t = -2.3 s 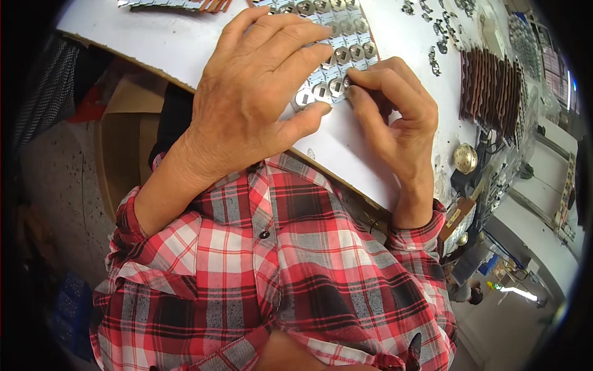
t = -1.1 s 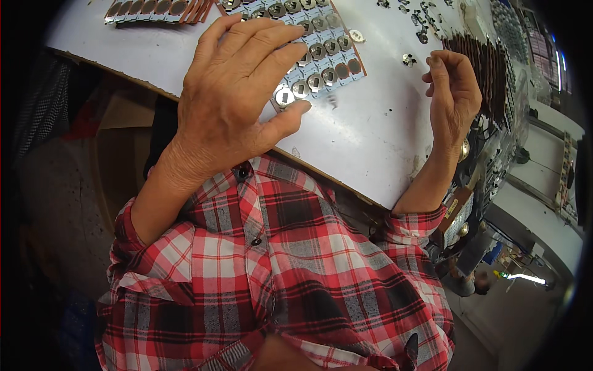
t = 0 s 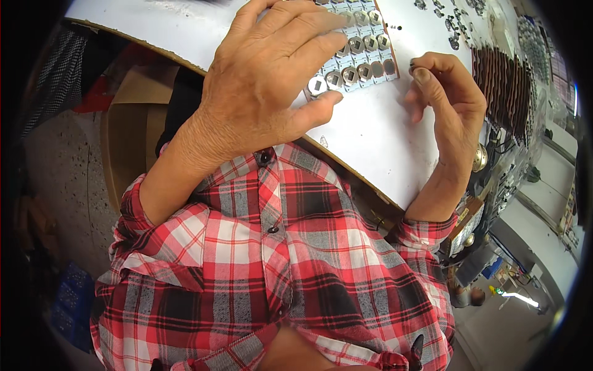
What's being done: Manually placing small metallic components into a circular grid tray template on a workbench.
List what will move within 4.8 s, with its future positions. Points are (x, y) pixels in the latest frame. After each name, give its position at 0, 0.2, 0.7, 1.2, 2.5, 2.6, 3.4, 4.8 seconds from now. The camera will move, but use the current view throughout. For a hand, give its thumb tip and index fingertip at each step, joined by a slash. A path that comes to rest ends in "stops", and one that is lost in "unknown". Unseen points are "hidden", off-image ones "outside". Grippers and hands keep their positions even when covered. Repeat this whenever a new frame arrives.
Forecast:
round silver metal clip: (413, 70) (400, 79) (380, 82) (380, 81) hidden hidden (375, 84) (375, 84)
round silver metal clip: hidden hidden hidden hidden hidden hidden (400, 78) (384, 84)
left hand: (343, 68)/(351, 32) (344, 72)/(363, 44) (343, 73)/(364, 56) (340, 95)/(346, 46) (333, 106)/(348, 61) (341, 110)/(356, 64) (324, 98)/(350, 53) (326, 100)/(347, 53)
right hand: (414, 73)/(411, 64) (406, 76)/(399, 64) (388, 81)/(383, 73) (385, 81)/(385, 68) (414, 61)/(412, 58) (420, 66)/(418, 65) (403, 74)/(402, 84) (390, 86)/(388, 74)

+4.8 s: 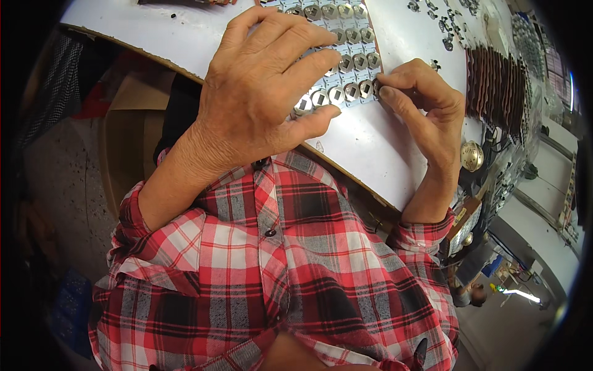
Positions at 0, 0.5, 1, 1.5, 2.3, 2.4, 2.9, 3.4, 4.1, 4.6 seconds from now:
light blue circuit sheet filled with metal clips: (322, 48) (345, 53) (413, 55) (528, 92) (534, 109) stops
light blue circuit sheet with brown circles: outside outside outside outside outside outside (331, 68) (343, 71) stops
round silver metal clip: hidden hidden hidden (450, 70) (425, 66) (426, 70) (428, 67) (434, 64) (445, 65) (442, 62)
left hand: (320, 105)/(339, 57) (331, 100)/(317, 31) (288, 78)/(291, 39) (287, 75)/(299, 48) outside unknown
right hand: (384, 88)/(382, 76) (320, 110)/(396, 36) (378, 95)/(449, 61) (524, 106)/(536, 121) (434, 73)/(435, 65) (439, 72)/(439, 67) (434, 68)/(437, 63) (442, 66)/(442, 58) (453, 63)/(446, 51) (446, 66)/(441, 52)

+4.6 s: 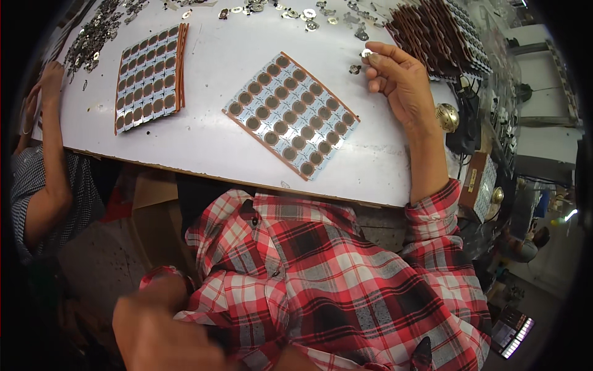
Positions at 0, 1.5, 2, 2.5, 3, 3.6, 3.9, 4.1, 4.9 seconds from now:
light blue circuit sheet with brown circles: (292, 113) (327, 120) (324, 120) stops
round silver metal clip: (368, 55) (264, 100) (253, 105) stops
round silver metal clip: (355, 70) hidden hidden hidden (322, 67) (258, 98) (263, 97) (264, 95) (256, 100)
left hand: outside (330, 183)/(319, 137) (330, 187)/(318, 144) (326, 182)/(315, 139) (329, 185)/(317, 136) (330, 185)/(319, 138) (330, 185)/(320, 137) (329, 184)/(321, 138) (326, 182)/(313, 139)
right hand: (373, 55)/(366, 46) (279, 95)/(275, 86) (273, 96)/(267, 91) (322, 71)/(315, 60) (334, 64)/(332, 55) (285, 86)/(276, 83) (284, 85)/(277, 78) (287, 86)/(281, 79) (351, 25)/(348, 19)

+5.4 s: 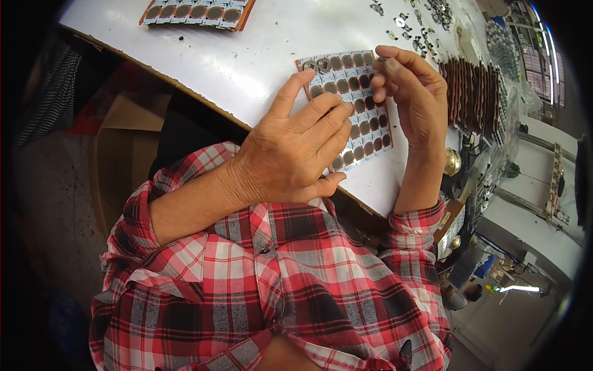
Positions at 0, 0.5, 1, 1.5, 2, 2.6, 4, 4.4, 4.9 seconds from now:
round silver metal clip: (382, 60) (364, 66) (390, 59) (338, 69) (337, 70) (343, 72) (344, 73) (342, 72) (341, 69)
left hand: (337, 171)/(344, 126) (335, 174)/(342, 127) (335, 178)/(343, 130) (334, 180)/(340, 140) (334, 182)/(346, 135) (331, 185)/(346, 139) (331, 182)/(342, 138) (330, 181)/(344, 138) (325, 176)/(340, 132)
right hand: (390, 61)/(379, 49) (372, 65)/(366, 48) (394, 64)/(388, 49) (355, 71)/(346, 46) (359, 74)/(349, 48) (358, 79)/(349, 46) (351, 79)/(356, 56) (348, 80)/(347, 69) (405, 88)/(403, 76)

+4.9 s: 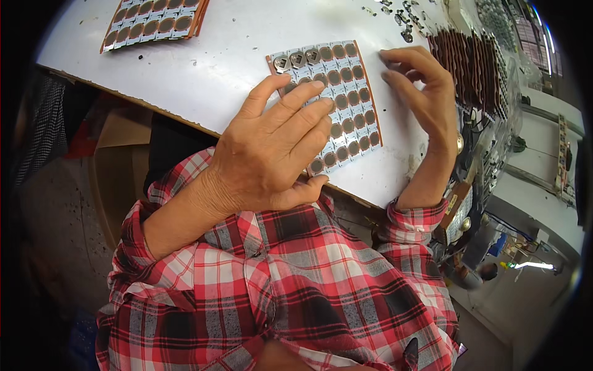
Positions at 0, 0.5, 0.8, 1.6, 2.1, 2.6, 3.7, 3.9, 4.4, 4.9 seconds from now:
round silver metal clip: hidden hidden hidden hidden hidden (370, 11) (364, 47) (352, 51) (370, 49) (346, 53)
right hand: (394, 67)/(390, 55) (354, 53)/(346, 44) (349, 48)/(340, 47) (349, 58)/(345, 43) (342, 64)/(339, 48) (377, 22)/(374, 7) (376, 39)/(366, 36) (365, 54)/(356, 46) (375, 50)/(366, 35) (358, 55)/(351, 43)

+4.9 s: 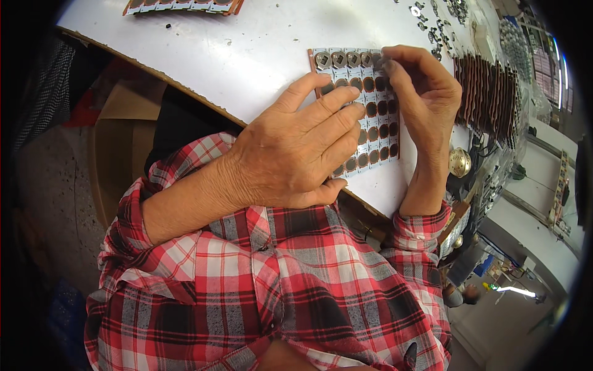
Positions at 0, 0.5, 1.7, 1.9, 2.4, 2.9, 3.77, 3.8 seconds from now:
round silver metal clip: hidden hidden (426, 61) (424, 62) (413, 65) (388, 59) stops
right hand: (389, 65)/(384, 51) (389, 63)/(386, 52) (438, 62)/(437, 52) (434, 63)/(436, 53) (415, 64)/(412, 44) (394, 59)/(393, 47) (395, 59)/(393, 46) (403, 59)/(400, 44)

